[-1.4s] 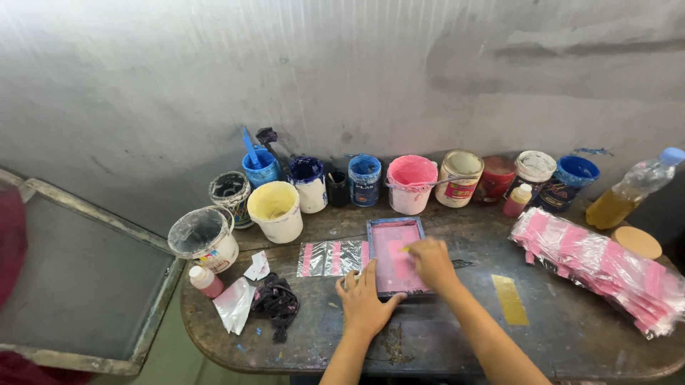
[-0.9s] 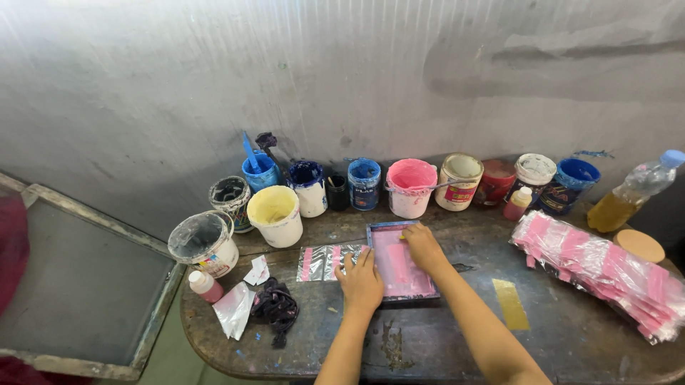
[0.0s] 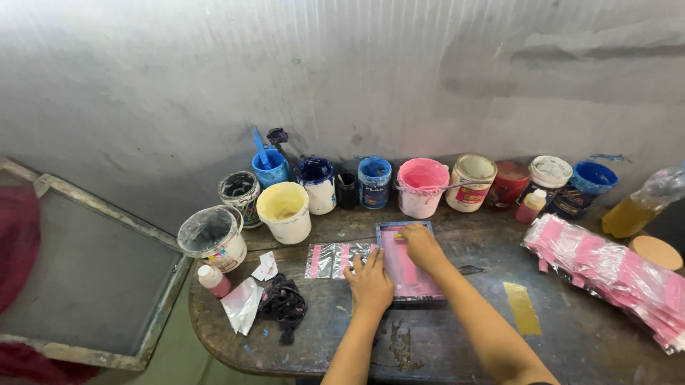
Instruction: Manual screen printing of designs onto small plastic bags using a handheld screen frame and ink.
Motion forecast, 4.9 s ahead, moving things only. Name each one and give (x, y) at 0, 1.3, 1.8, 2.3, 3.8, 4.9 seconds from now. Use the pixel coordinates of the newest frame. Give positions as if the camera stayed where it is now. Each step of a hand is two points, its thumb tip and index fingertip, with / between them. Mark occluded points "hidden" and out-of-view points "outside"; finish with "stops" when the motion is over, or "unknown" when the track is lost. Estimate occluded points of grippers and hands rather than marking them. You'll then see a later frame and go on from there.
small yellow squeegee: (399, 236) (391, 253) (396, 259) (393, 276) (412, 245) (426, 289)
right hand: (404, 237)/(398, 235) (395, 256)/(390, 252) (406, 263)/(396, 263) (402, 279)/(393, 280) (420, 246)/(411, 248) (436, 291)/(426, 291)

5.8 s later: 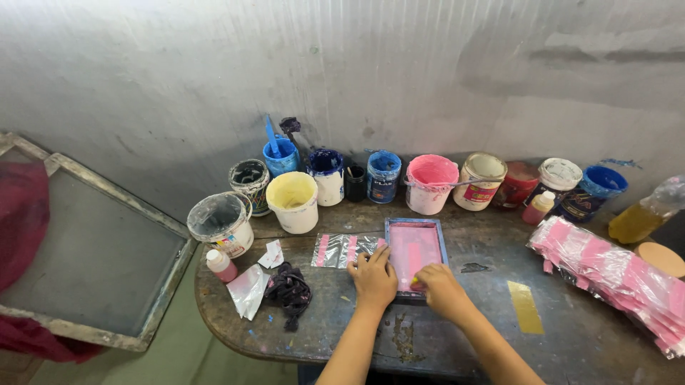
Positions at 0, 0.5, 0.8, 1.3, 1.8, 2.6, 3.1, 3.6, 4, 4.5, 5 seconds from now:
small yellow squeegee: (415, 281) (401, 242) (408, 281) (395, 244) (417, 258) (398, 247) (418, 242) (415, 276) (426, 236) (426, 275) (418, 253)
clear plastic bag strip with pink stripes: (356, 248) (358, 249) (357, 247) (358, 240) (371, 243) (389, 231) stops
left hand: (388, 264)/(389, 248) (386, 265)/(389, 251) (386, 266)/(391, 251) (383, 268)/(388, 249) (381, 259)/(388, 251) (381, 240)/(389, 224) (380, 236)/(390, 223) (380, 238)/(390, 224) (380, 237)/(389, 224) (381, 238)/(389, 225) (381, 239)/(389, 216)
right hand: (424, 287)/(417, 287) (409, 247)/(400, 243) (417, 285)/(408, 285) (400, 246)/(392, 246) (425, 260)/(413, 264) (395, 251)/(398, 248) (425, 246)/(418, 246) (425, 280)/(413, 278) (432, 238)/(424, 238) (430, 280)/(426, 277) (424, 257)/(416, 255)

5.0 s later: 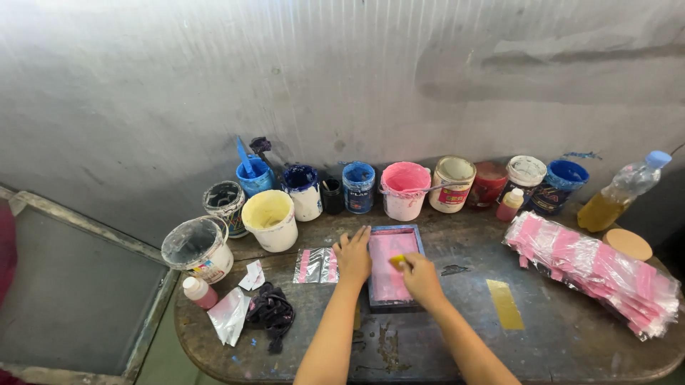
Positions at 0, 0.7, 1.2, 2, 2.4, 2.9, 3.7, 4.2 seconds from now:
small yellow squeegee: (398, 261) (394, 277) (400, 241) (392, 242) (392, 265) (389, 246) (396, 262) (399, 275)
left hand: (362, 250)/(368, 226) (398, 303)/(368, 267) (395, 303)/(369, 270) stops
right hand: (404, 264)/(397, 263) (401, 282)/(390, 276) (399, 243)/(402, 245) (400, 245)/(389, 245) (395, 268)/(390, 269) (394, 247)/(385, 250) (410, 269)/(393, 267) (404, 282)/(397, 277)

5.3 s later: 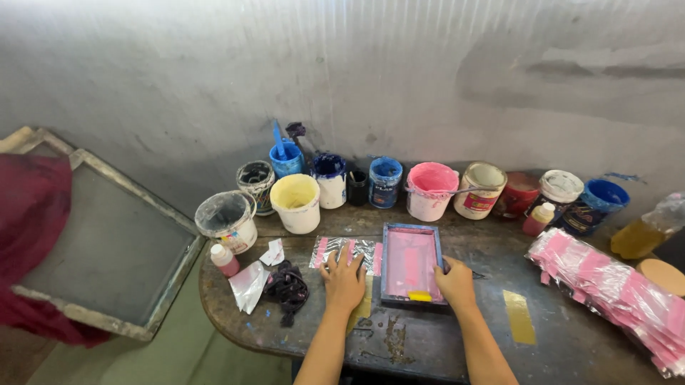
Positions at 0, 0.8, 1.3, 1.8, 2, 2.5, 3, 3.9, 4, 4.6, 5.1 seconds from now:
small blue screen frame with pink mesh: (413, 265) (416, 260) (436, 261) (360, 273) (347, 277) (336, 279) (347, 258) (343, 244) stops
small yellow squeegee: (420, 296) (428, 295) (441, 295) (365, 312) (352, 316) (340, 315) (341, 292) (336, 274) stops
clear plastic bag strip with pink stripes: (367, 256) (370, 257) (389, 257) (389, 257) (389, 257) (377, 260) (433, 260) (449, 250) (447, 248) (492, 242) (624, 258)
left hand: (363, 268)/(363, 258) (359, 270)/(362, 258) (356, 270)/(365, 258) (331, 282)/(325, 273) (319, 286)/(312, 277) (307, 286)/(301, 280) (317, 260)/(314, 255) (378, 236)/(384, 234) (379, 231)/(388, 224) (409, 226)/(410, 226) (512, 225)/(515, 223)
right hand: (435, 268)/(442, 258) (442, 266)/(443, 257) (462, 266)/(467, 257) (387, 277)/(390, 261) (375, 280)/(377, 263) (428, 255)/(427, 252) (493, 258)/(490, 248) (497, 259)/(496, 252) (495, 258)/(494, 252) (518, 269)/(521, 258) (675, 300)/outside

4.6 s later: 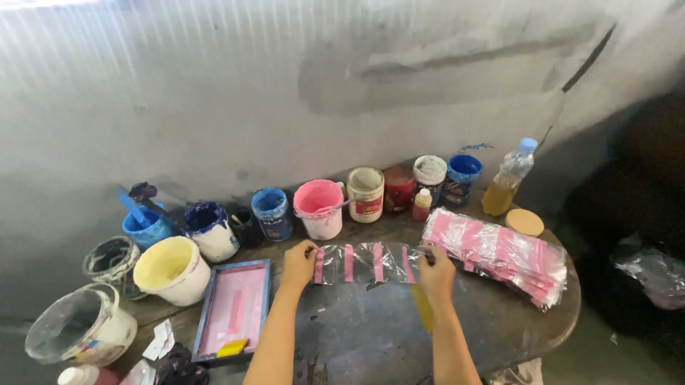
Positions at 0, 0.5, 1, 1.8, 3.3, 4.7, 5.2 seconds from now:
small blue screen frame with pink mesh: (234, 310) (234, 310) (234, 310) (234, 310) (254, 318) (191, 362) (191, 362)
small yellow squeegee: (232, 348) (232, 348) (232, 348) (232, 348) (268, 351) outside outside
clear plastic bag strip with pink stripes: (367, 263) (477, 239) (494, 242) (466, 254) stops
dark ink-stained rag: (182, 370) (182, 370) (182, 370) (182, 370) outside (357, 288) (349, 299)
left hand: (315, 251)/(316, 249) (404, 219)/(406, 216) (429, 210)/(434, 206) (329, 329)/(340, 321) (231, 339)/(220, 324) (293, 346)/(285, 319) (283, 357)/(274, 333)
right hand: (421, 257)/(421, 246) (539, 242)/(546, 225) (557, 260)/(560, 246) (379, 290)/(369, 282) outside (352, 298)/(358, 298) (346, 312)/(334, 311)

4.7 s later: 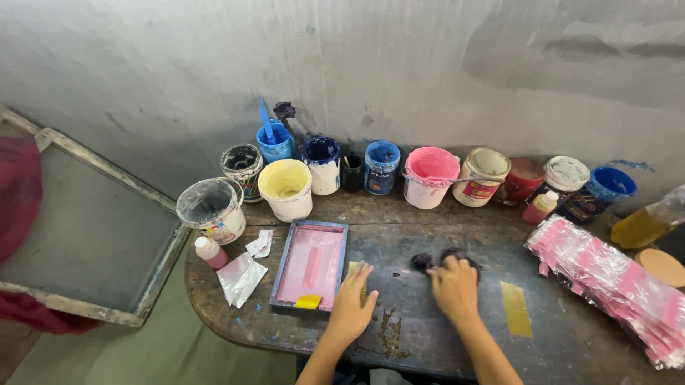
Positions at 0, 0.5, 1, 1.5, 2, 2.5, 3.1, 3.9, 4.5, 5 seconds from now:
dark ink-stained rag: (443, 263) (434, 270) (432, 269) (455, 245) (400, 229) (452, 241) (399, 247) (462, 250) (427, 240) (401, 231)
left hand: (375, 291)/(372, 265) (363, 297)/(358, 273) (378, 241)/(383, 232) (361, 231)/(364, 219) (359, 224)/(359, 215) (357, 224)/(357, 215) (353, 224)/(355, 214) (351, 222)/(357, 213) (346, 226)/(353, 216) (336, 227)/(350, 217)
right hand: (430, 270)/(434, 272) (421, 281)/(409, 275) (425, 283)/(403, 278) (439, 250)/(425, 234) (385, 234)/(370, 223) (436, 240)/(425, 228) (369, 251)/(363, 249) (440, 246)/(427, 234) (410, 237)/(392, 229) (383, 232)/(368, 223)

